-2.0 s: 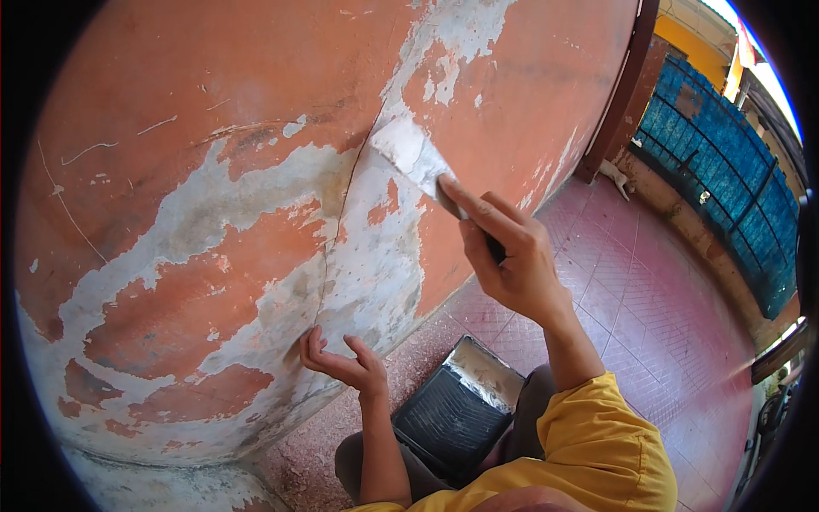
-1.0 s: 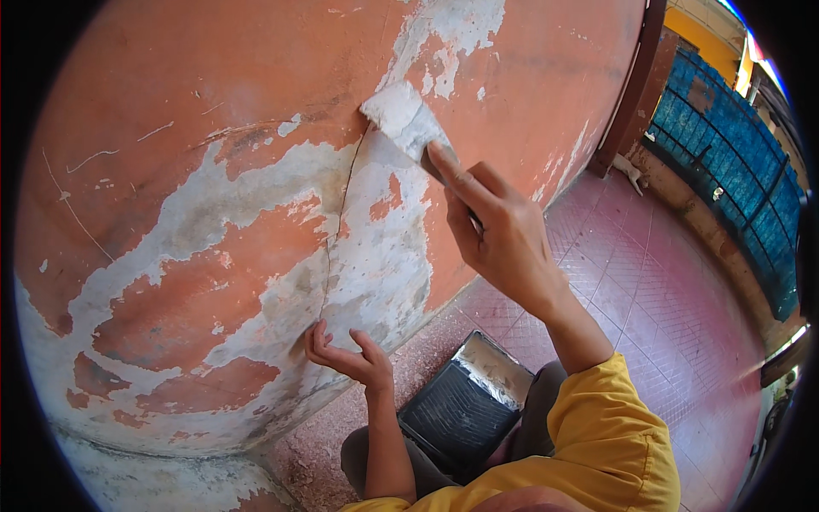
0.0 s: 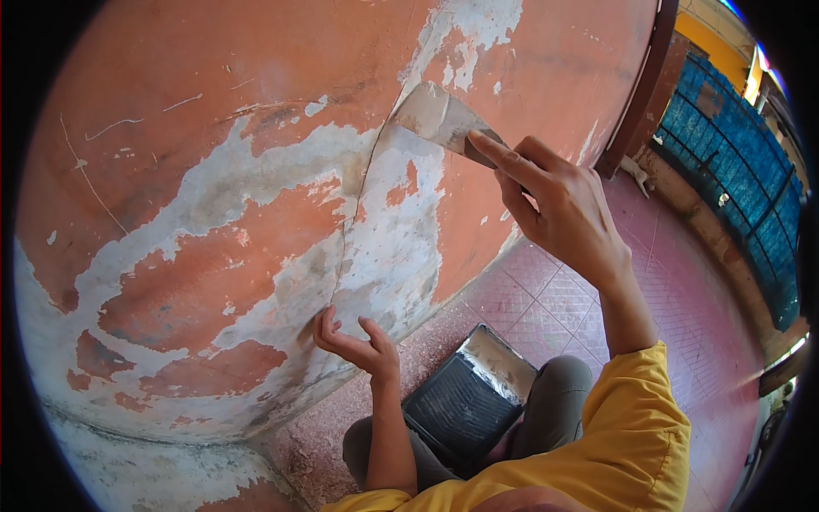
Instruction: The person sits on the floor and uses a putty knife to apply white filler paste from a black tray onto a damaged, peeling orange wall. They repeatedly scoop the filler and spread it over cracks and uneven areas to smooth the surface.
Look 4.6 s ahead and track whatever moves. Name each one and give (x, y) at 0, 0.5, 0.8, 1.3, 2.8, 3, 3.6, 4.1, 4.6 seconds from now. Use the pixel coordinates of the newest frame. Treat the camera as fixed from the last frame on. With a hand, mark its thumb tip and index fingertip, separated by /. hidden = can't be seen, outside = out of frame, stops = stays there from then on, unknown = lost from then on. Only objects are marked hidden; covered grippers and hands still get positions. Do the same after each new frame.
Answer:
metal putty knife with black handle: (468, 137) (477, 158) (451, 138) (473, 118) (495, 157) (446, 166) (408, 181) (377, 180) (391, 224)
right hand: (510, 177)/(481, 132) (486, 190)/(473, 148) (471, 170)/(456, 136) (500, 136)/(461, 125) (499, 177)/(484, 145) (446, 192)/(451, 148) (398, 207)/(420, 160) (368, 191)/(406, 142) (375, 238)/(417, 189)

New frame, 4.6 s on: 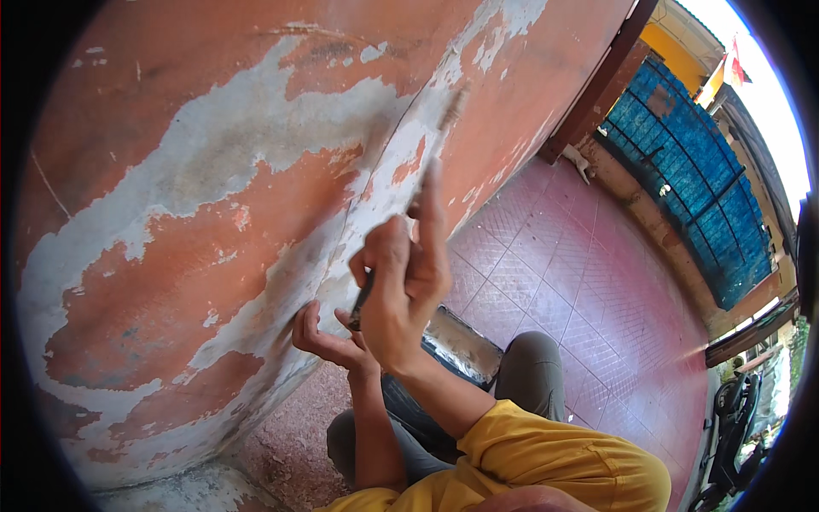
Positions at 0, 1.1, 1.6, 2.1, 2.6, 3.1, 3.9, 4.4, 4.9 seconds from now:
metal putty knife with black handle: (415, 202) (451, 155) (514, 104) (465, 168) (483, 109) (535, 138) (443, 124) (472, 114) (491, 124)
right hand: (399, 219)/(443, 165) (475, 207)/(468, 154) (528, 143)/(516, 102) (511, 203)/(488, 153) (499, 173)/(490, 118) (523, 172)/(533, 114) (450, 151)/(454, 114) (493, 152)/(485, 110) (511, 160)/(499, 118)

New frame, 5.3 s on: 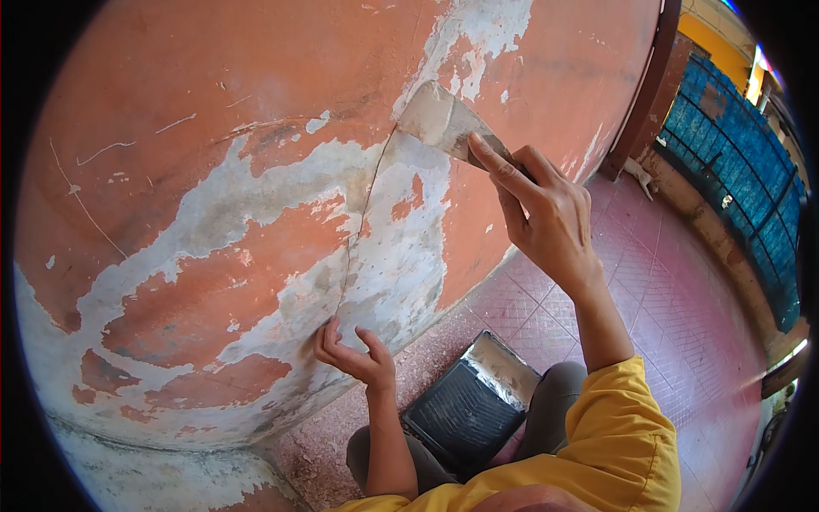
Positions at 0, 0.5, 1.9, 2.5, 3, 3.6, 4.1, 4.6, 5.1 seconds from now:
metal putty knife with black handle: (467, 142) (485, 149) (505, 87) (496, 147) (437, 179) (454, 143) (449, 146) (521, 301) (528, 326)
left hand: (356, 330)/(333, 319) (355, 331)/(332, 320) (362, 329)/(338, 320) (357, 329)/(335, 320) (359, 328)/(337, 318) (355, 331)/(333, 320) (355, 330)/(333, 320) (337, 332)/(346, 344) (347, 377)/(367, 383)
right hand: (502, 182)/(473, 139) (523, 187)/(498, 139) (540, 135)/(519, 75) (527, 199)/(490, 137) (495, 238)/(458, 168) (517, 206)/(468, 129) (509, 209)/(455, 143) (536, 315)/(512, 288) (540, 335)/(526, 328)

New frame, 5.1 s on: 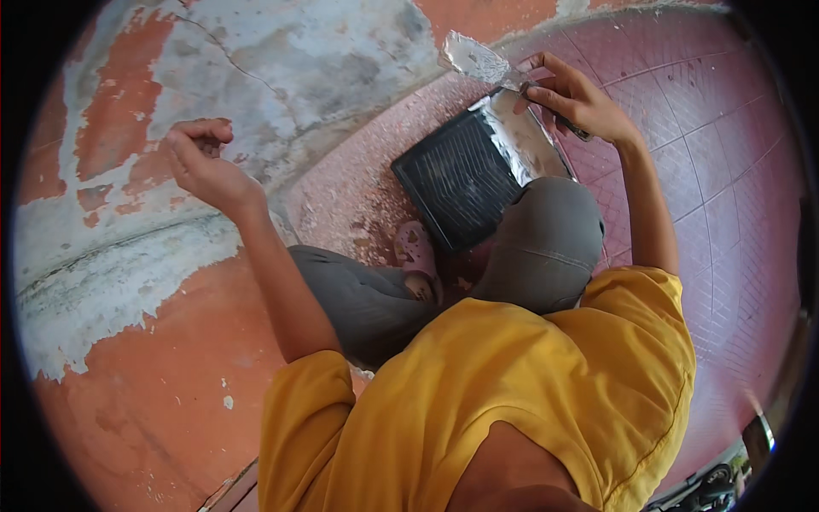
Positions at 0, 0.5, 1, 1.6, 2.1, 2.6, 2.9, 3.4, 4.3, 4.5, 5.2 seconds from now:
metal putty knife with black handle: (514, 81) (533, 148) (520, 148) (521, 153) (539, 154) (532, 155) (523, 152) (531, 170) (528, 160) (525, 162) (505, 148)
left hand: (184, 137)/(222, 136) (410, 205)/(389, 206) (422, 224)/(414, 218) (428, 227)/(413, 223) (435, 231)/(415, 224) (432, 232)/(410, 221) (433, 230)/(411, 222) (435, 228)/(415, 224) (419, 198)/(397, 186) (422, 197)/(399, 182) (420, 196)/(399, 178)
right hand: (529, 98)/(517, 85) (542, 163)/(532, 144) (526, 161)/(518, 145) (531, 168)/(523, 152) (548, 167)/(538, 145) (541, 175)/(531, 154) (530, 171)/(525, 153) (540, 178)/(533, 167) (535, 180)/(528, 164) (534, 182)/(523, 166) (511, 156)/(501, 143)

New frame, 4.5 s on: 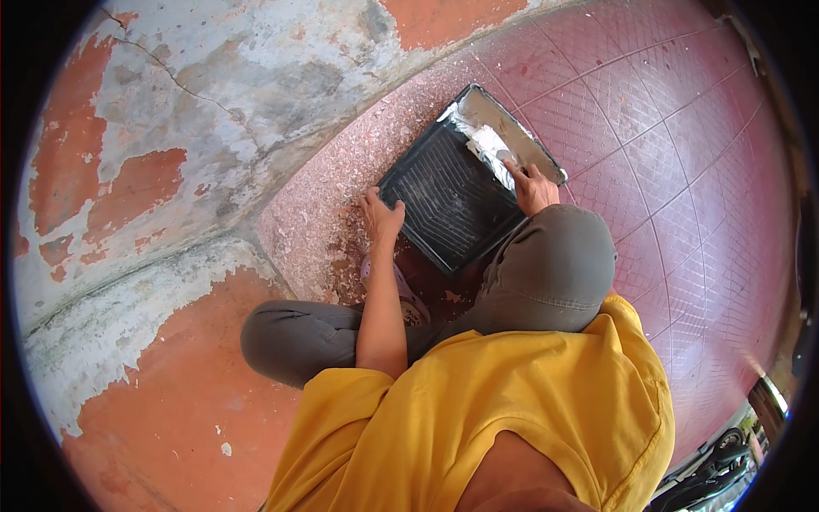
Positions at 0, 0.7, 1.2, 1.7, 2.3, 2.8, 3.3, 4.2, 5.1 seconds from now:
metal putty knife with black handle: (507, 159) (486, 145) (484, 145) (507, 158) hidden outside hidden hidden hidden
left hand: (398, 204)/(372, 190) (396, 203)/(372, 186) (396, 203)/(371, 186) (398, 202)/(372, 187) (211, 112)/(166, 113) (192, 131)/(168, 134) stops
right hand: (518, 179)/(505, 163) (492, 154)/(481, 140) (496, 156)/(481, 140) (529, 164)/(511, 162) unknown

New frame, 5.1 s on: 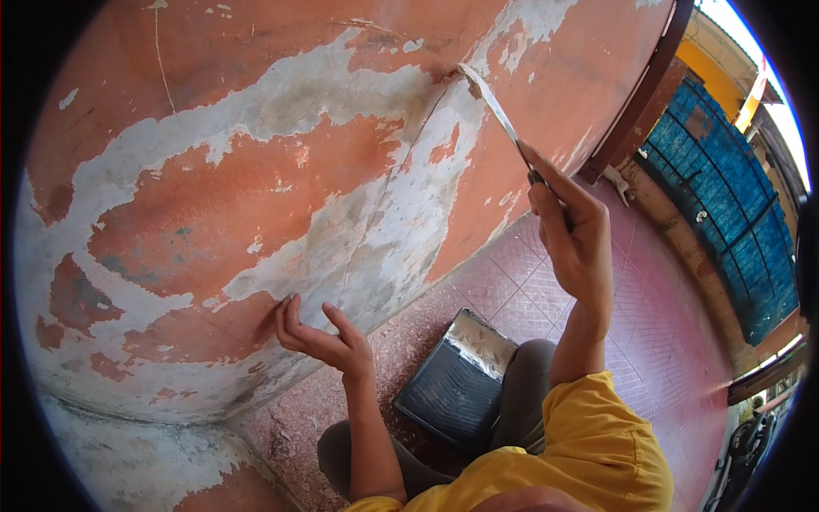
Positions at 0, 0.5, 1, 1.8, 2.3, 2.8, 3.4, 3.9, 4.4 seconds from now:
metal putty knife with black handle: (516, 142) (490, 152) (518, 134) (509, 137) (512, 133) (519, 127) (526, 132) (551, 145) (552, 120)
right hand: (537, 194)/(529, 152) (522, 201)/(506, 162) (541, 176)/(528, 135) (534, 191)/(519, 150) (540, 186)/(522, 144) (546, 179)/(529, 141) (552, 183)/(537, 143) (576, 175)/(553, 148) (578, 134)/(561, 119)

